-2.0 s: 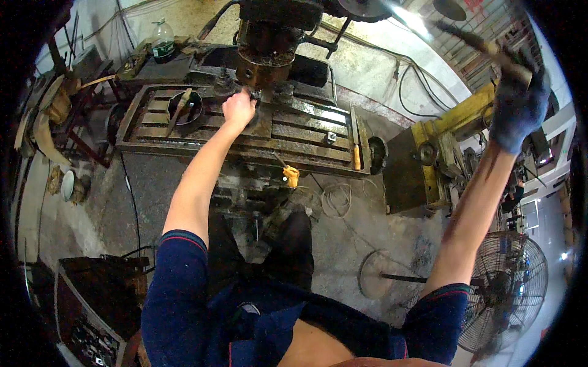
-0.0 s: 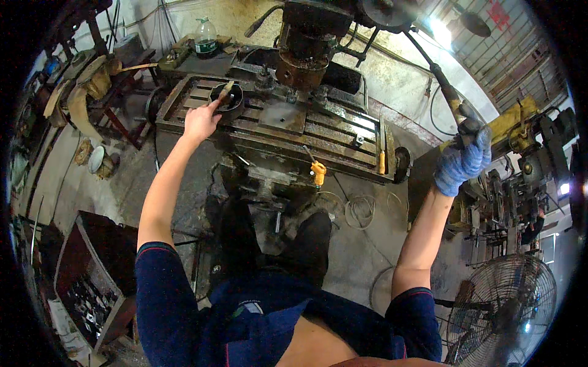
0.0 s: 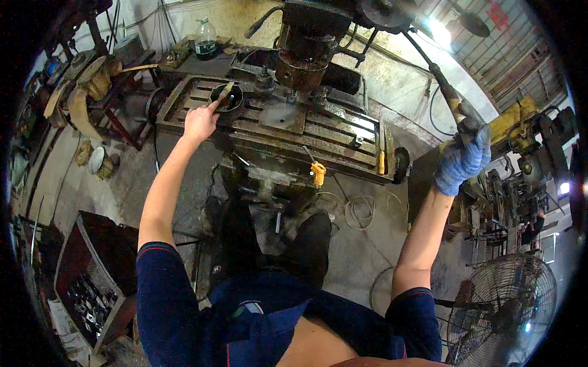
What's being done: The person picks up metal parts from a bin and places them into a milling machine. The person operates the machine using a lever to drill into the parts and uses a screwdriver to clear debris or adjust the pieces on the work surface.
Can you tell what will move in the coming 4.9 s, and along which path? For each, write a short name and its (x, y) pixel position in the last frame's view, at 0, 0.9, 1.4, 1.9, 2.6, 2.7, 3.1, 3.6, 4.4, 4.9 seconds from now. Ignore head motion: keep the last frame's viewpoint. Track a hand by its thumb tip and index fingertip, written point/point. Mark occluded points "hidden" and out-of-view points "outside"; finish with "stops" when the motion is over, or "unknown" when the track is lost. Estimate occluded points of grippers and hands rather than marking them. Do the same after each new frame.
long machine feed lever with pipe handle: (447, 91) (452, 92) (451, 90) (448, 95) (435, 99) (433, 101) (427, 100) (442, 104) (477, 101) (499, 101)
wooden-handled brush: (221, 97) (217, 99) (198, 111) (270, 93) (273, 100) (266, 102) (244, 107) (262, 113) (286, 100) (253, 100)
left hand: (216, 115)/(215, 102) (210, 103)/(214, 96) (183, 117)/(187, 116) (262, 96)/(264, 96) (261, 104)/(264, 103) (255, 105)/(258, 103) (229, 113)/(233, 111) (250, 116)/(253, 114) (273, 107)/(273, 103) (241, 110)/(242, 101)
right hand: (486, 131)/(470, 115) (487, 127)/(470, 117) (486, 129)/(472, 114) (480, 135)/(462, 129) (462, 145)/(444, 140) (459, 146)/(442, 140) (448, 150)/(433, 148) (465, 143)/(449, 132) (527, 99)/(506, 86) (510, 126)/(508, 105)

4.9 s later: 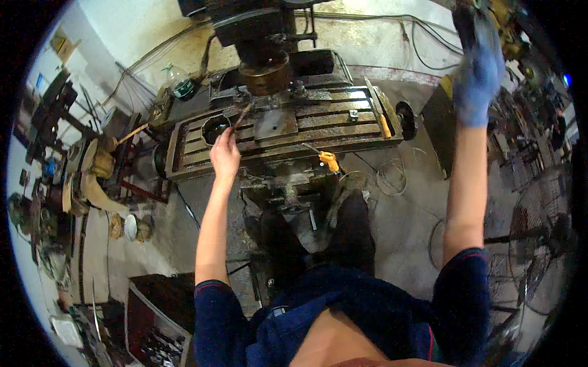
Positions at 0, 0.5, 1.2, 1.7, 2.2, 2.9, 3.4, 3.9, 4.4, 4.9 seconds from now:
long machine feed lever with pipe handle: (462, 17) outside stops
wooden-handled brush: (240, 120) (215, 126) (216, 132) stops
yellow air blow gun with metal nozzle: (327, 159) (327, 159) (332, 156) (329, 196) (301, 211) (305, 131) (294, 235) (284, 236) (287, 231) (290, 232)
left hand: (233, 134)/(231, 126) (215, 144)/(210, 136) (227, 197)/(223, 194) (273, 200)/(272, 195) (248, 201)/(250, 197) (242, 211)/(242, 205) (247, 209)/(248, 202) (151, 345)/(140, 338) (165, 361)/(159, 359) (164, 364)/(160, 361)
right hand: (488, 39)/(475, 16) (368, 167)/(366, 166) (325, 168)/(331, 161) (340, 210)/(348, 199) (310, 223)/(323, 216) (310, 145)/(326, 143) (310, 240)/(318, 230) (300, 242)/(302, 230) (302, 238)/(304, 227) (304, 238)/(304, 228)

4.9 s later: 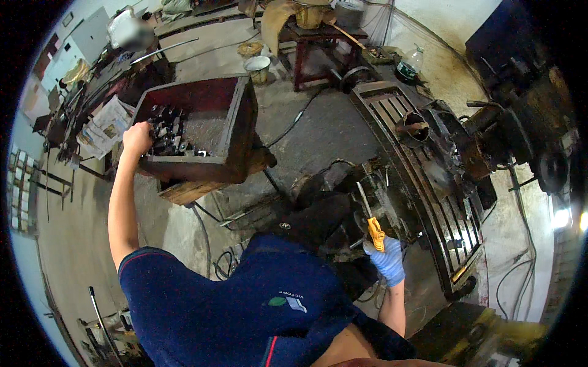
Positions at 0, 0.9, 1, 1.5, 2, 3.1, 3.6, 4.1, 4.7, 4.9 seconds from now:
long machine feed lever with pipe handle: hidden hidden hidden hidden hidden (544, 248) (543, 253) (540, 253) (532, 254) (531, 253)
yellow air blow gun with metal nozzle: (376, 232) (392, 254) (416, 248) (422, 233) (423, 237) stops
small square metal part: hidden (379, 193) (393, 185) (442, 172) (453, 173) stops
left hand: (146, 136)/(148, 130) (371, 187)/(370, 187) (388, 184)/(386, 185) (434, 173)/(438, 171) (444, 176)/(447, 172) (446, 173)/(446, 163) (437, 170)/(438, 163) (436, 166)/(436, 161) (432, 135)/(434, 129) (424, 117)/(427, 111)
right hand: (365, 245)/(370, 241) (378, 264)/(385, 271) (400, 259)/(402, 264) (412, 241)/(415, 244) (412, 282)/(412, 282) (535, 307)/(532, 293) (536, 303)/(532, 291) (530, 300)/(525, 288) (518, 301)/(510, 291) (516, 296)/(508, 288)

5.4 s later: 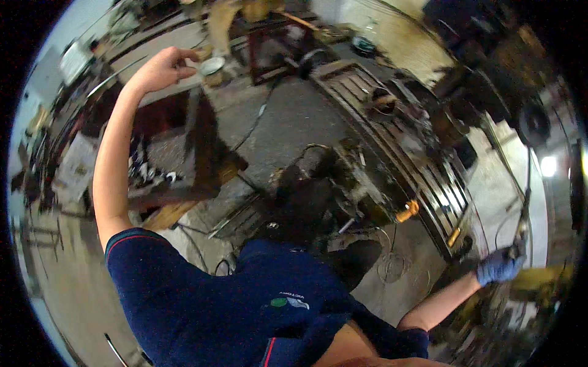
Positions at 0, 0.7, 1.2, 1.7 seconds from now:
long machine feed lever with pipe handle: (525, 213) (541, 215) (555, 208) (555, 208)
left hand: (190, 74)/(193, 61) (128, 142)/(127, 136) (118, 131)/(113, 128) (269, 73)/(276, 69)
right hand: (517, 244)/(522, 238) (543, 251)/(547, 239) (525, 264)/(532, 256) (395, 208)/(394, 211)

